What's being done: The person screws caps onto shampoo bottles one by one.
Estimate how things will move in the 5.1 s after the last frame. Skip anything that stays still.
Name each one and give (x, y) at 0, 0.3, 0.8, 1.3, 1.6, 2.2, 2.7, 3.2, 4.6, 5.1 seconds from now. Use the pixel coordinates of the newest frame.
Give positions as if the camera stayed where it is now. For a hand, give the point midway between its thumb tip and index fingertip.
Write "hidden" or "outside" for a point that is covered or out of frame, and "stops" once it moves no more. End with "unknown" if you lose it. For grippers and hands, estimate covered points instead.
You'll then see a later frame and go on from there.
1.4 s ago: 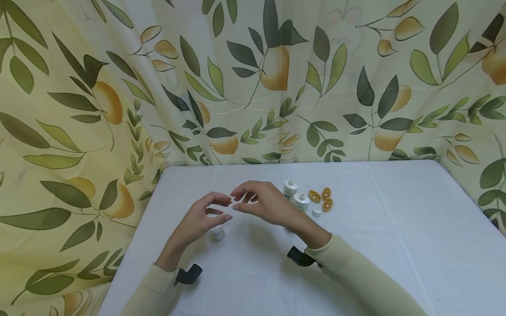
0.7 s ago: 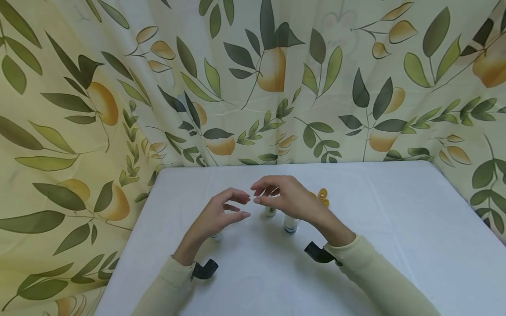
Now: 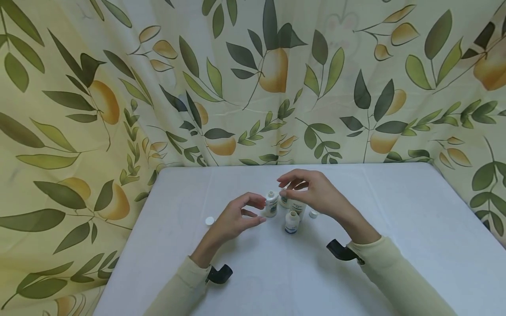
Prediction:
small white bottle with blue label: (292, 223) (292, 223) (292, 223) (292, 223) (292, 223) (292, 222) (293, 222) (293, 223) (284, 212) (280, 207)
white screw cap: (313, 214) (313, 214) (313, 214) (313, 214) (313, 214) (313, 214) (313, 214) (313, 214) (311, 210) (312, 203)
left hand: (274, 210) (279, 211) (289, 213) (296, 215) (300, 217) (303, 219) (303, 220) (303, 222) (296, 211) (292, 205)
right hand: (288, 188) (295, 189) (308, 191) (316, 197) (319, 203) (323, 209) (323, 211) (322, 212) (319, 211) (320, 204)

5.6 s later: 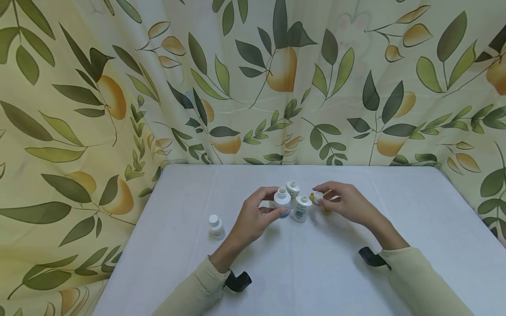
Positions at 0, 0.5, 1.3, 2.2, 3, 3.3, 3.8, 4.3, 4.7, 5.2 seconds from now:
small white bottle with blue label: (282, 202) (277, 200) (272, 200) (266, 198) (269, 200) (273, 200) (276, 198) stops
white screw cap: (318, 197) (317, 190) (311, 180) (296, 177) (283, 177) (281, 177) stops
left hand: (293, 200) (288, 197) (281, 196) (276, 195) (279, 196) (282, 195) (286, 193) stops
right hand: (324, 197) (324, 191) (317, 182) (305, 178) (292, 177) stops

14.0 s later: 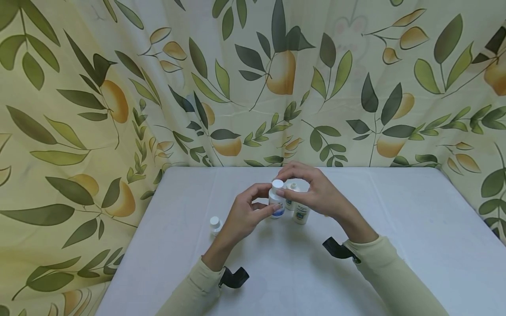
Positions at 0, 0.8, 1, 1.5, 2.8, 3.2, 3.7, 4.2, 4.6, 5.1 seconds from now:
small white bottle with blue label: (277, 202) (276, 201) (276, 200) (275, 200) (274, 200) (273, 201) (272, 204) (270, 206) (267, 207) (262, 208)
white screw cap: (277, 184) (277, 183) (278, 182) (277, 183) (275, 183) (275, 186) (272, 190) (269, 194) (264, 194) (260, 196)
left hand: (286, 197) (286, 196) (286, 195) (287, 197) (285, 195) (285, 197) (283, 199) (279, 203) (275, 204) (271, 206)
right hand: (285, 189) (284, 185) (285, 184) (284, 185) (282, 184) (282, 188) (280, 192) (277, 195) (272, 197) (268, 199)

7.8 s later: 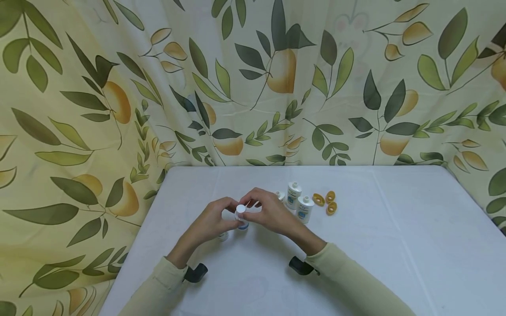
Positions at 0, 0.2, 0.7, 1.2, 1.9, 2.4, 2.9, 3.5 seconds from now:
left hand: (252, 217) (251, 219) (250, 222) (249, 223) (248, 223) (252, 218) (263, 208) (278, 197)
right hand: (248, 211) (247, 212) (247, 216) (245, 218) (245, 218) (250, 215) (264, 207) (290, 188)

